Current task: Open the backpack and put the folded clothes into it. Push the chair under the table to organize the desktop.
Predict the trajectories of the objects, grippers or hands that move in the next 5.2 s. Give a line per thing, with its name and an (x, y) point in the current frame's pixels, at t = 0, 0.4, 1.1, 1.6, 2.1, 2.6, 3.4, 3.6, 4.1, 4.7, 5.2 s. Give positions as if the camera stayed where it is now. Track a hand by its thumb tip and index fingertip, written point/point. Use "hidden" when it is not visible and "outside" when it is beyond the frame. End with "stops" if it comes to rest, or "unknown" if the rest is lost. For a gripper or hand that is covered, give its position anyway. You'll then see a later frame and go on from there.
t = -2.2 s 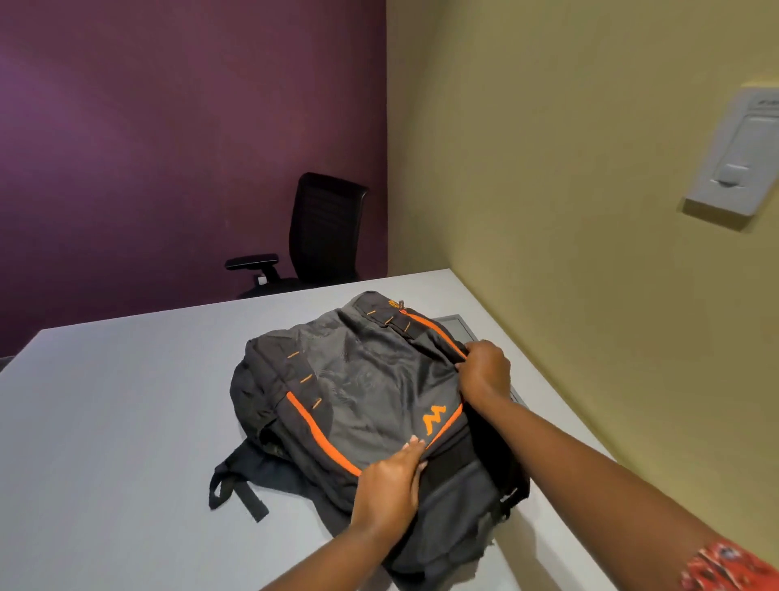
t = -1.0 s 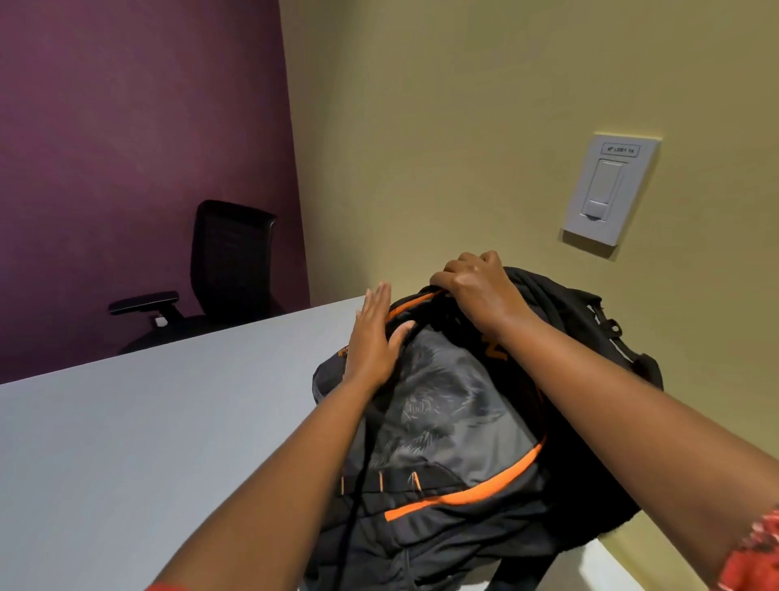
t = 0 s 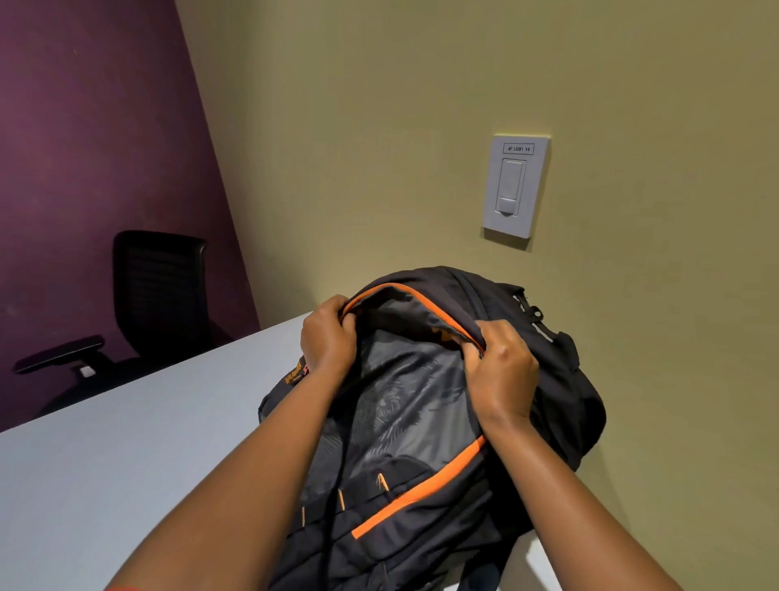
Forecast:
black and gray backpack with orange trim: (426, 420) (456, 381) (469, 385) (471, 388) (473, 383) (486, 375) (489, 380) (491, 382) (482, 389) (393, 455) (393, 455)
left hand: (342, 311)/(349, 311) (334, 286)/(342, 282) (458, 362)/(425, 312) (423, 410)/(365, 388) (418, 407)/(366, 428) (464, 438)/(397, 414) (459, 413)/(386, 397) (456, 407)/(386, 395) (328, 448)/(297, 404) (78, 568)/(25, 513) outside
right hand: (460, 351)/(473, 334) (458, 256)/(459, 244) (454, 352)/(479, 297) (478, 306)/(489, 273) (483, 271)/(519, 229) (513, 237)/(507, 233) (420, 350)/(431, 291) (430, 357)/(439, 301) (364, 377)/(378, 324) (160, 509)/(184, 442) (30, 510)/(65, 440)

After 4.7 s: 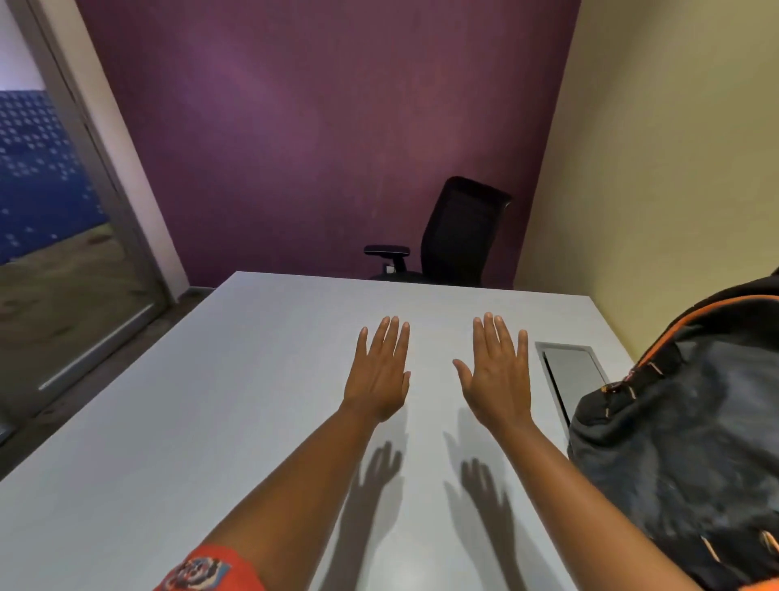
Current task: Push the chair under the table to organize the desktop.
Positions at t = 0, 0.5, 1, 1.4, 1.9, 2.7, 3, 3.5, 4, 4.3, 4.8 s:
left hand: (408, 359)/(400, 314) (360, 315)/(352, 274) (330, 347)/(322, 303) (254, 441)/(237, 383) outside unknown
right hand: (455, 359)/(480, 329) (402, 314)/(425, 288) (379, 339)/(398, 313) (325, 425)/(334, 379) outside/(145, 567) unknown

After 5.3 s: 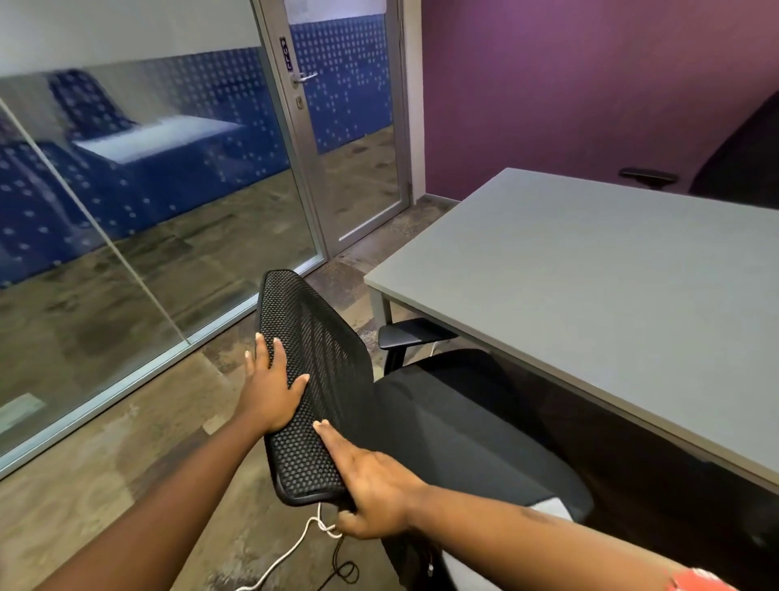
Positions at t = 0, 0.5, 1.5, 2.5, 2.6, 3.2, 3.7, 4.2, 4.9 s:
black mesh-back office chair: (359, 414) (424, 455) (428, 436) (455, 455) (461, 457) (501, 463) (504, 457) (544, 453) (570, 438)
left hand: (304, 367)/(273, 332) (390, 376)/(346, 346) (393, 352)/(402, 360) (452, 407)/(435, 409) (467, 413)/(446, 417) (538, 453)/(551, 422) (509, 427)/(532, 417) (548, 405)/(585, 408) (619, 386)/(631, 373)
right hand: (335, 510)/(316, 412) (427, 480)/(416, 415) (404, 441)/(419, 387) (459, 462)/(468, 448) (479, 469)/(484, 452) (548, 462)/(564, 427) (560, 454)/(575, 424) (605, 440)/(631, 421) (659, 405)/(681, 391)

